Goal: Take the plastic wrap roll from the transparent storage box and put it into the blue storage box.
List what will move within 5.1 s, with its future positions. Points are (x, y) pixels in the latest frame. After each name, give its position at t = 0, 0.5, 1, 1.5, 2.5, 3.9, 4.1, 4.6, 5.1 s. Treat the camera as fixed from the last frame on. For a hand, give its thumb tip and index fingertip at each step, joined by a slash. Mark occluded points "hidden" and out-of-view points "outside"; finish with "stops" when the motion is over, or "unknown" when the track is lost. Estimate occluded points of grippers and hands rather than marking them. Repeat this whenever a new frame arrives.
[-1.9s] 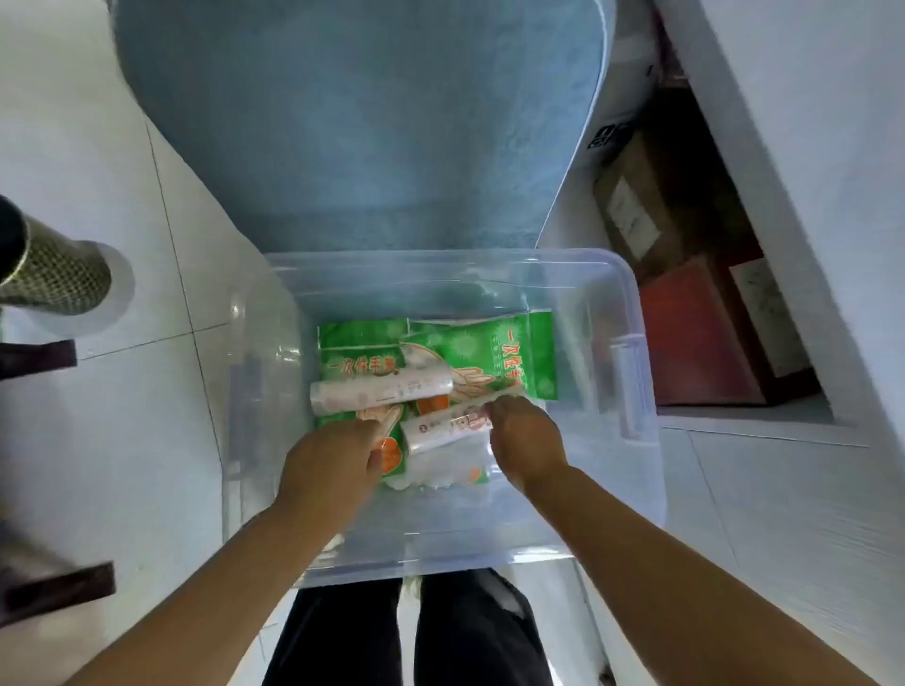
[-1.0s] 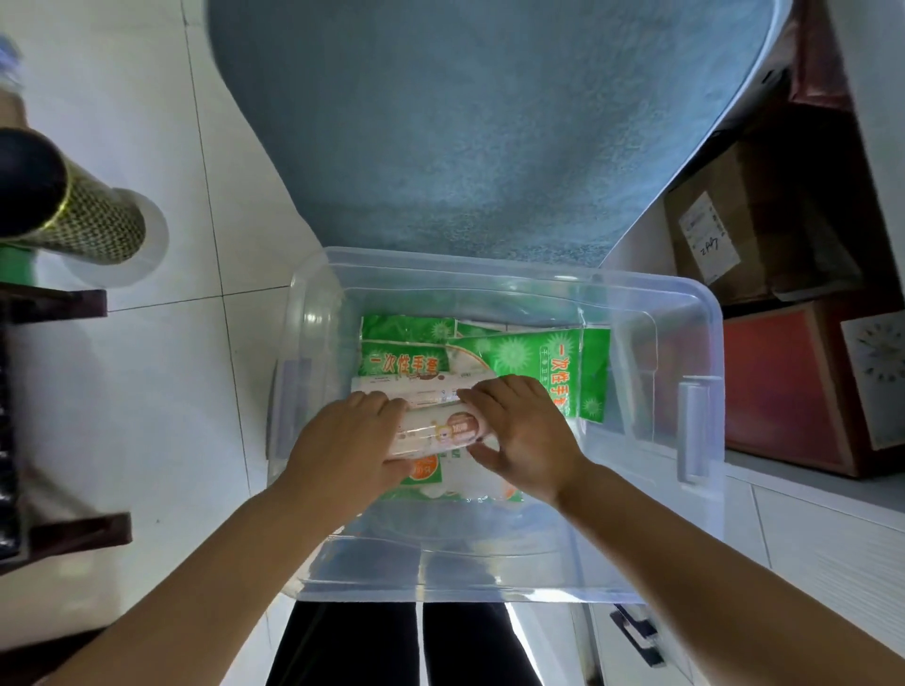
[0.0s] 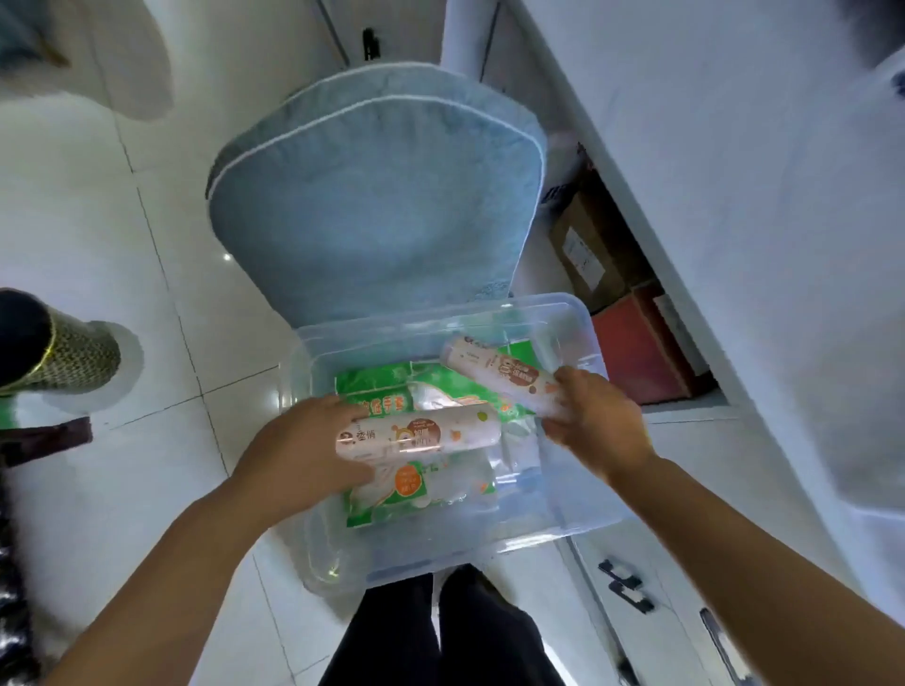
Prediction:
labelled plastic wrap roll: (417, 434) (751, 398) outside outside outside outside stops
labelled plastic wrap roll: (506, 376) outside outside outside outside outside outside outside hidden
left hand: (376, 475)/(375, 421) (656, 435)/(674, 353) outside outside outside outside outside outside outside
right hand: (546, 422)/(557, 382) outside outside outside outside outside outside outside outside

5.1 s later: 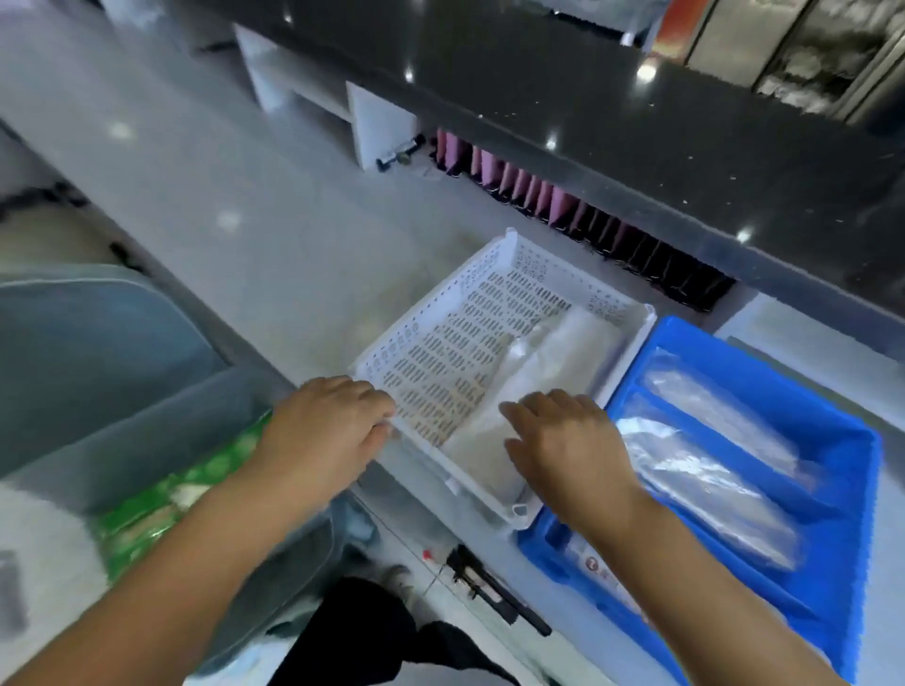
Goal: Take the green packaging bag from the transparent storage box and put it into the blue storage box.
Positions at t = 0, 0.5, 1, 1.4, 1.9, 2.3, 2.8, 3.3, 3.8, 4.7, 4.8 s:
green disposable glove packet: (212, 474) (212, 474) (212, 474) (208, 468) (211, 474) (166, 494) (60, 507) outside outside (348, 258) (440, 266)
green disposable glove packet: hidden hidden hidden hidden (136, 452) (136, 452) (189, 484) (151, 449) outside (419, 322) (544, 339)
left hand: (379, 430)/(381, 429) outside outside (59, 533)/(69, 535) (129, 506)/(131, 493) (110, 512)/(117, 509) (10, 537)/(7, 545) outside outside (350, 369)/(360, 316) (452, 382)/(457, 329)
right hand: (532, 453)/(526, 441) (250, 471)/(245, 460) (148, 490)/(152, 486) (201, 455)/(195, 451) (215, 463)/(216, 461) (168, 468)/(167, 453) (201, 463)/(196, 451) (164, 450)/(160, 445) outside (427, 363)/(547, 301) (545, 393)/(612, 348)

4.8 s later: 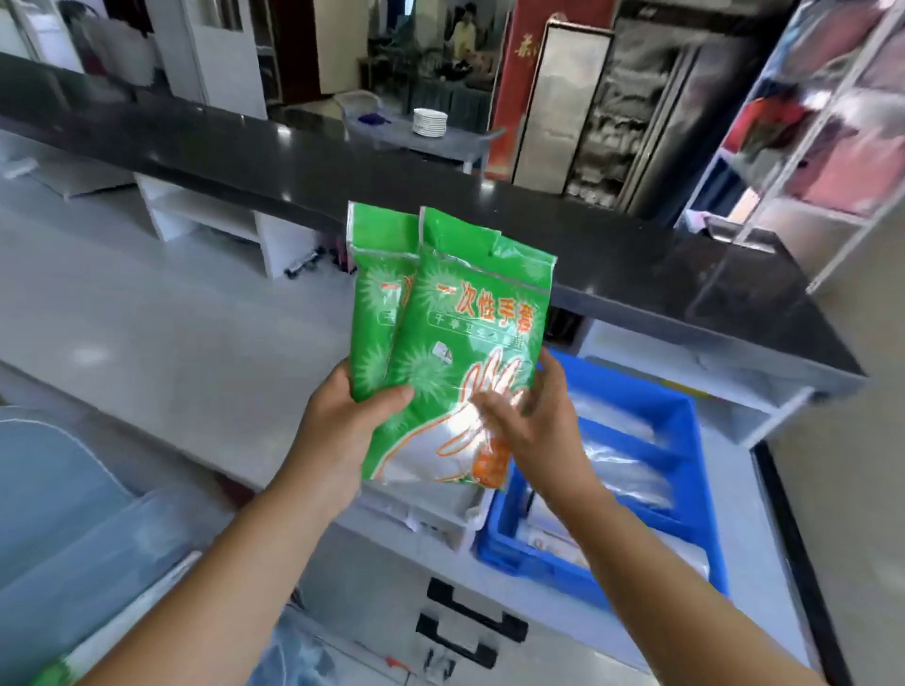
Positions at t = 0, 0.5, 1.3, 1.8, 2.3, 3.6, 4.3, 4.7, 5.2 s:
green disposable glove packet: (382, 325) (619, 394) (692, 358) (709, 362) (642, 339) (601, 378) (600, 374) (600, 376) (617, 363)
green disposable glove packet: (464, 354) (621, 398) (691, 363) (706, 367) (639, 344) (599, 392) (600, 389) (597, 392) (610, 385)
loose clear plastic gloves: (615, 417) (615, 417) (615, 417) (630, 422) (620, 404) (629, 433) (631, 432) (632, 433) (635, 389)
left hand: (411, 396)/(404, 363) (614, 400)/(603, 379) (583, 392)/(592, 379) (589, 420)/(587, 410) (531, 408)/(562, 396) (542, 446)/(571, 434) (546, 441)/(574, 428) (542, 437)/(570, 425) (616, 387)/(615, 383)
right hand: (473, 393)/(507, 357) (632, 419)/(641, 398) (716, 387)/(752, 392) (741, 392)/(769, 383) (678, 366)/(692, 348) (636, 379)/(630, 367) (611, 384)/(626, 364) (609, 406)/(614, 364) (652, 406)/(646, 383)

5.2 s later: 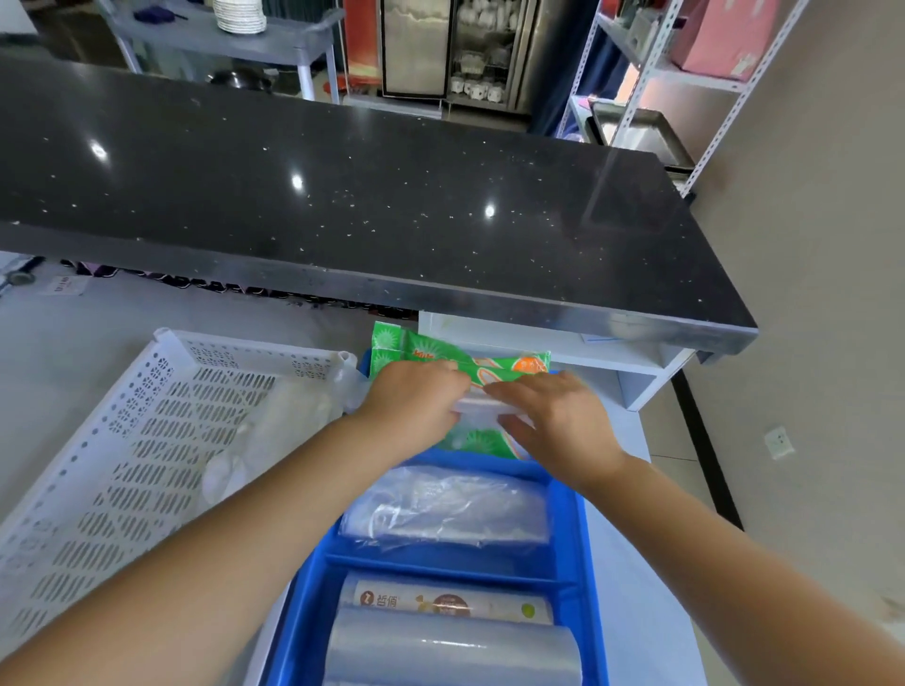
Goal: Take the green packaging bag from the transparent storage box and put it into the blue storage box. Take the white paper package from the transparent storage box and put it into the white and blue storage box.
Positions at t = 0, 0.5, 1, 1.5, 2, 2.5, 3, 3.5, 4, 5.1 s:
loose clear plastic gloves: (474, 410) (481, 380) (465, 337) (476, 357) (461, 430) (455, 427) (468, 434) (450, 429) (459, 433) (459, 433)
left hand: (453, 404)/(452, 397) (439, 383)/(440, 325) (429, 399)/(422, 367) (407, 361)/(428, 367) (421, 435)/(430, 407) (413, 404)/(419, 392) (399, 428)/(414, 413) (375, 418)/(382, 424) (270, 523)/(282, 530) outside
right hand: (501, 425)/(491, 392) (536, 383)/(528, 376) (561, 368)/(546, 360) (555, 361)/(532, 357) (504, 438)/(501, 423) (517, 422)/(511, 406) (531, 442)/(525, 413) (520, 439)/(511, 419) (374, 518)/(370, 503) outside

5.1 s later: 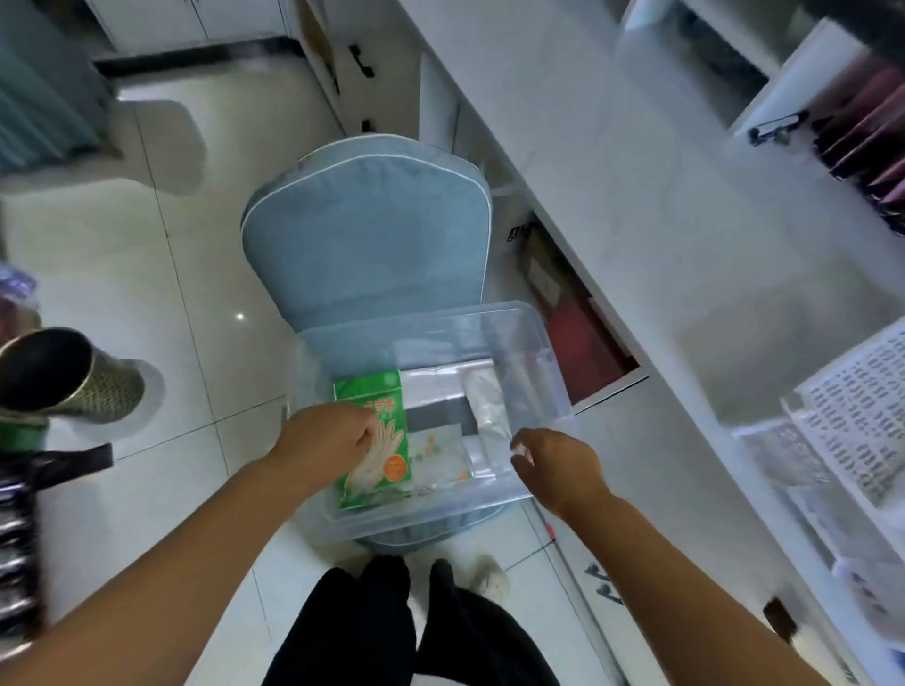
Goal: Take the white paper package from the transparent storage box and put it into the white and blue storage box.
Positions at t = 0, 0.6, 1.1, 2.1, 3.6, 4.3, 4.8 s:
shiny banded bag bundle: (488, 410) (483, 401) (483, 394) (384, 390) (584, 340) outside (847, 322)
white banded bag bundle: (478, 455) (478, 455) (478, 455) (478, 458) (741, 387) outside (897, 386)
left hand: (368, 422)/(366, 435) (398, 405)/(398, 415) (434, 414)/(438, 418) (373, 376)/(378, 369) (581, 279)/(590, 281) outside/(903, 290) outside/(886, 259)
right hand: (514, 447)/(510, 441) (487, 415)/(489, 405) (486, 414)/(485, 397) (468, 443)/(468, 428) (891, 421)/outside outside (851, 433)/(883, 418)

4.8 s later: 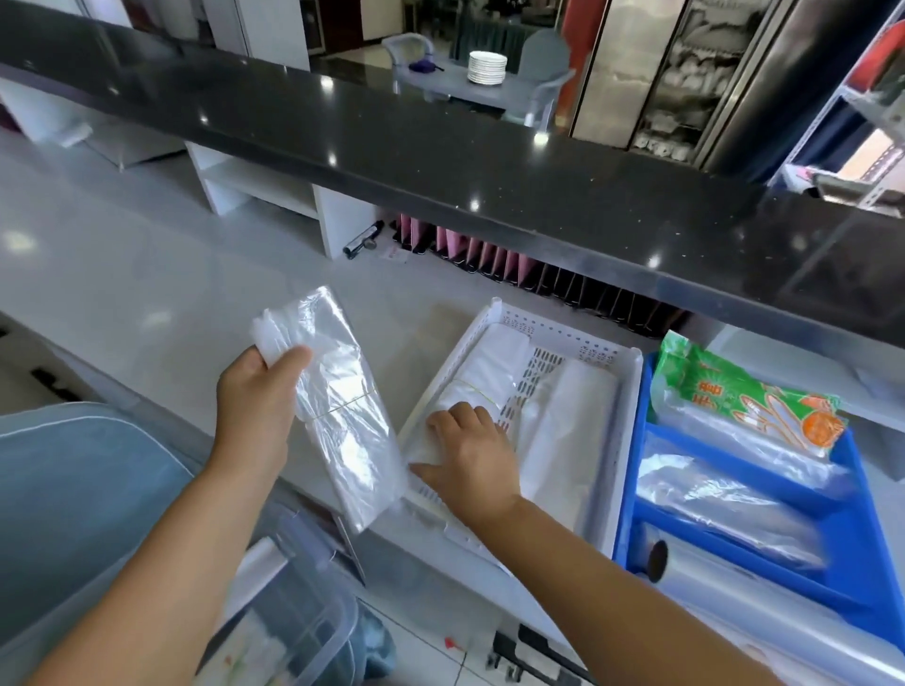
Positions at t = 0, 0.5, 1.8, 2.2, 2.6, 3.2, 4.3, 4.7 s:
loose clear plastic bags: (728, 505) (728, 505) (757, 523) (794, 535) (837, 455) (812, 528) (786, 520) (776, 506)
shiny banded bag bundle: (337, 407) (387, 374) (863, 463) (857, 448) (806, 426) (708, 465) (719, 465) (719, 465)
left hand: (307, 350)/(299, 366) (368, 316)/(364, 327) (703, 512)/(700, 486) (718, 516)/(724, 507) (708, 414)/(724, 417) (692, 485)/(705, 484) (674, 499)/(686, 486) (665, 488)/(688, 453)
right hand: (426, 468)/(440, 442) (471, 406)/(461, 394) (891, 465)/(899, 471) (890, 451)/(901, 460) (844, 445)/(876, 458) (742, 476)/(740, 466) (780, 519)/(776, 514) (783, 534)/(785, 508)

